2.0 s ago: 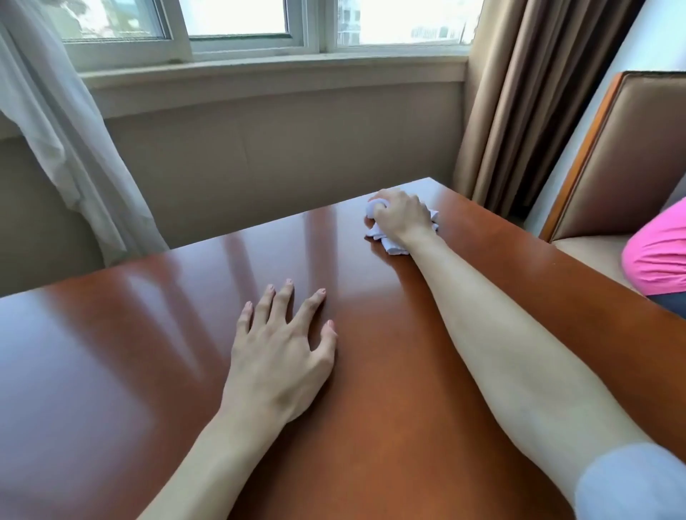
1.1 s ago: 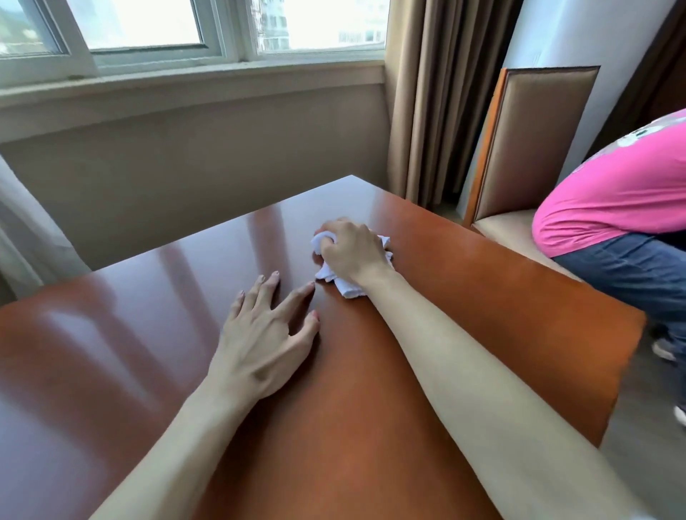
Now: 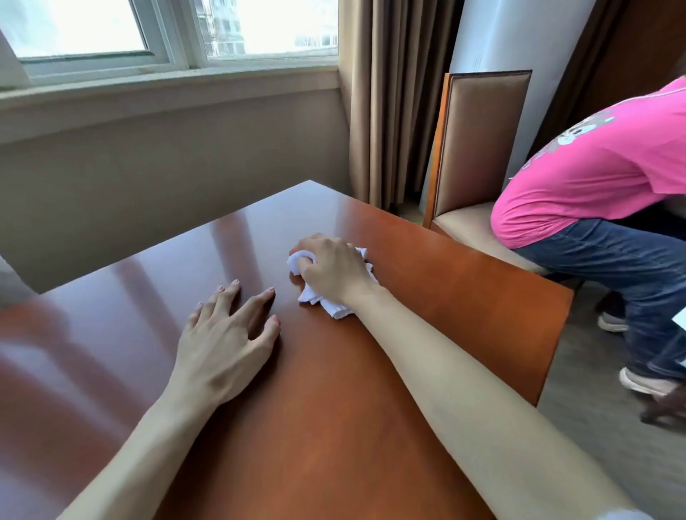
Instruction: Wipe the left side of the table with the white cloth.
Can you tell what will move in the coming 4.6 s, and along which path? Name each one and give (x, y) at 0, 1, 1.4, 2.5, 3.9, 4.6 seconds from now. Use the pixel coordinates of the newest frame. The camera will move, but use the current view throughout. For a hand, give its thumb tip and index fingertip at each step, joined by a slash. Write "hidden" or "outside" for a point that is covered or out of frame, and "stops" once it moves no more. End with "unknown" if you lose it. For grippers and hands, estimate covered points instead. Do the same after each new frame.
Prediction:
white cloth: (330, 281) (454, 368) (381, 264) (286, 215) (301, 206) (319, 241)
left hand: (273, 318)/(271, 286) (305, 345)/(303, 314) (268, 300)/(260, 271) (238, 261)/(227, 241) (232, 262)/(225, 241) (264, 245)/(256, 226)
right hand: (306, 262)/(297, 269) (412, 337)/(394, 319) (354, 246)/(345, 251) (264, 204)/(252, 206) (277, 198)/(271, 202) (293, 229)/(278, 223)

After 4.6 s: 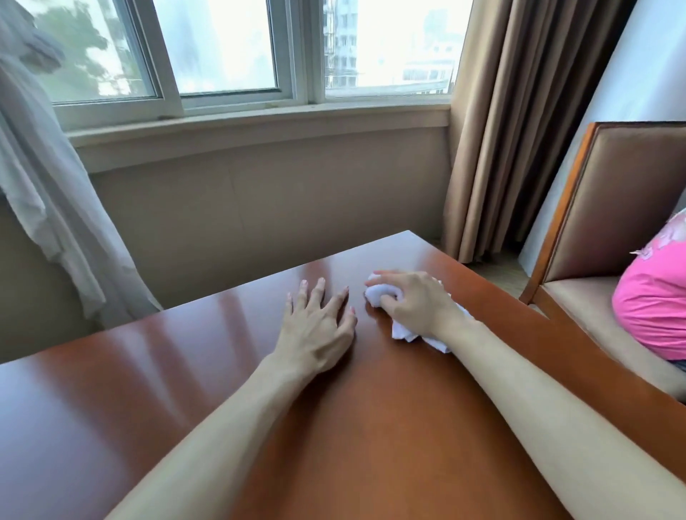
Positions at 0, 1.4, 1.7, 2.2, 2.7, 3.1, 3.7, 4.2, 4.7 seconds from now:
white cloth: (413, 314) (424, 258) (390, 307) (358, 260) (421, 376) (455, 278) (425, 351) (461, 274) (521, 366)
left hand: (350, 309)/(345, 282) (352, 308)/(343, 281) (352, 308)/(344, 283) (350, 309)/(343, 280) (350, 311)/(341, 284) (355, 307)/(343, 284) (346, 310)/(342, 287) (352, 309)/(344, 284) (418, 339)/(410, 308)
right hand: (385, 295)/(369, 283) (403, 242)/(395, 246) (369, 290)/(350, 286) (343, 251)/(334, 253) (396, 361)/(365, 352) (437, 257)/(426, 254) (401, 327)/(378, 320) (445, 256)/(434, 259) (496, 345)/(470, 325)

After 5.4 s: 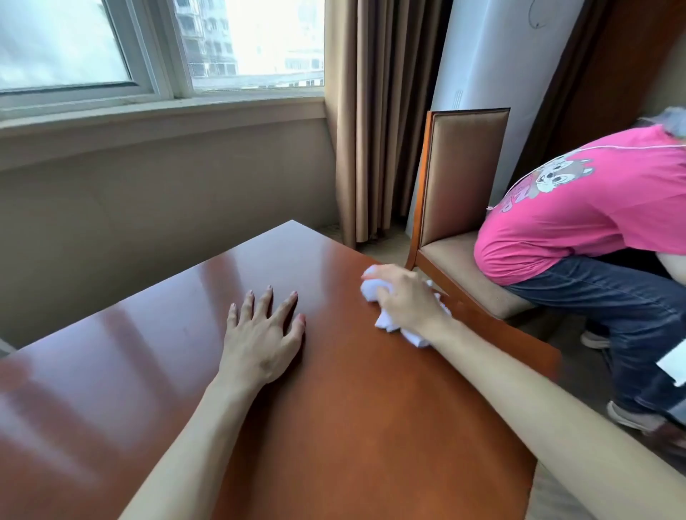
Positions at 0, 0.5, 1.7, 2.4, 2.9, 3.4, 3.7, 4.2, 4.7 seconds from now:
white cloth: (402, 308) (420, 296) (507, 347) (526, 357) (490, 386) (527, 372) (495, 415) (379, 321) (336, 270)
left hand: (300, 316)/(294, 289) (300, 315)/(293, 288) (344, 346)/(335, 314) (345, 347)/(335, 315) (346, 347)/(336, 315) (346, 352)/(336, 317) (351, 353)/(337, 316) (321, 337)/(314, 303) (251, 336)/(245, 303)
right hand: (384, 289)/(367, 281) (401, 274)/(387, 266) (483, 330)/(458, 315) (507, 330)/(483, 313) (470, 373)/(436, 353) (521, 359)/(483, 338) (468, 392)/(436, 366) (356, 304)/(345, 307) (316, 259)/(304, 263)

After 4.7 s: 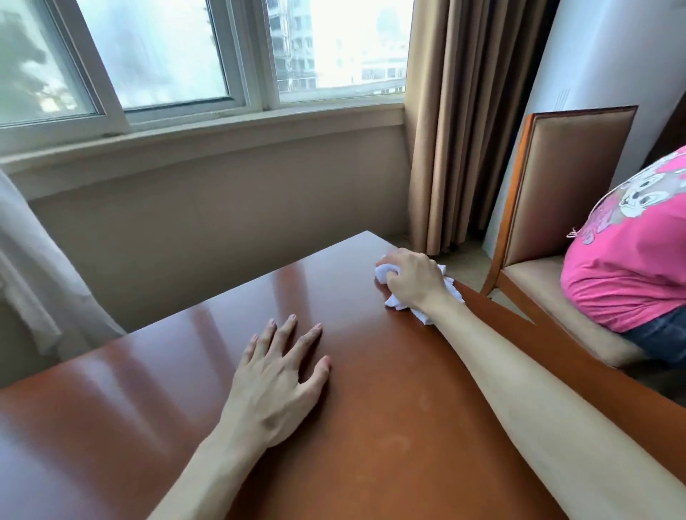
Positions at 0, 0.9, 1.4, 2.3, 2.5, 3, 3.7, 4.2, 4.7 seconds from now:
white cloth: (416, 289) (390, 294) (364, 342) (280, 336) (281, 476) outside (547, 346) outside (648, 441)
left hand: (323, 359)/(318, 319) (322, 362)/(316, 321) (295, 344)/(302, 327) (218, 402)/(219, 372) (202, 463)/(211, 421) outside (456, 477)/(429, 406) (452, 492)/(429, 422) (456, 496)/(435, 425)
right hand: (394, 275)/(380, 278) (369, 278)/(359, 284) (342, 329)/(313, 323) (253, 325)/(234, 318) (239, 465)/(211, 462) outside (530, 325)/(504, 315) (617, 501)/(552, 453) (619, 406)/(581, 377)

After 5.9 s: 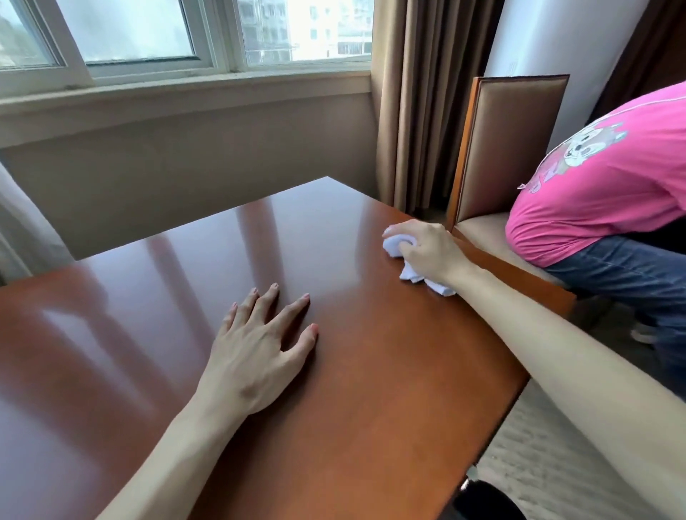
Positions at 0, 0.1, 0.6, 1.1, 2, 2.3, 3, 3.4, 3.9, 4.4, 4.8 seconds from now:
white cloth: (417, 263) (411, 241) (393, 393) (231, 443) (83, 461) outside outside outside outside outside hidden
left hand: (314, 326)/(308, 290) (312, 326)/(307, 289) (298, 329)/(288, 295) outside outside outside outside unknown
right hand: (405, 242)/(386, 237) (398, 227)/(386, 229) (364, 375)/(337, 380) (171, 426)/(156, 437) (11, 452)/(1, 462) outside outside outside outside outside outside

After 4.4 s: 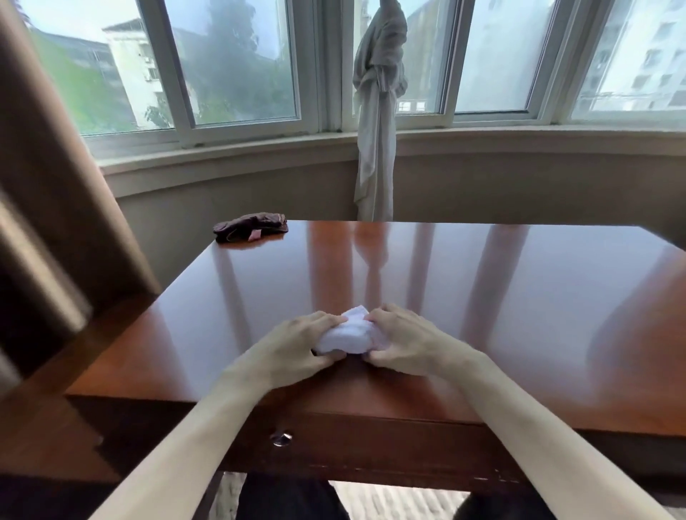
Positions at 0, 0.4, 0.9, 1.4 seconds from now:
white cloth: (353, 333) (348, 329) (322, 279) (314, 228)
left hand: (340, 356)/(347, 321) (320, 328)/(333, 300) (312, 277)/(313, 275) (311, 225)/(308, 226)
right hand: (370, 354)/(366, 326) (374, 313)/(355, 298) (326, 283)/(318, 274) (319, 227)/(316, 227)

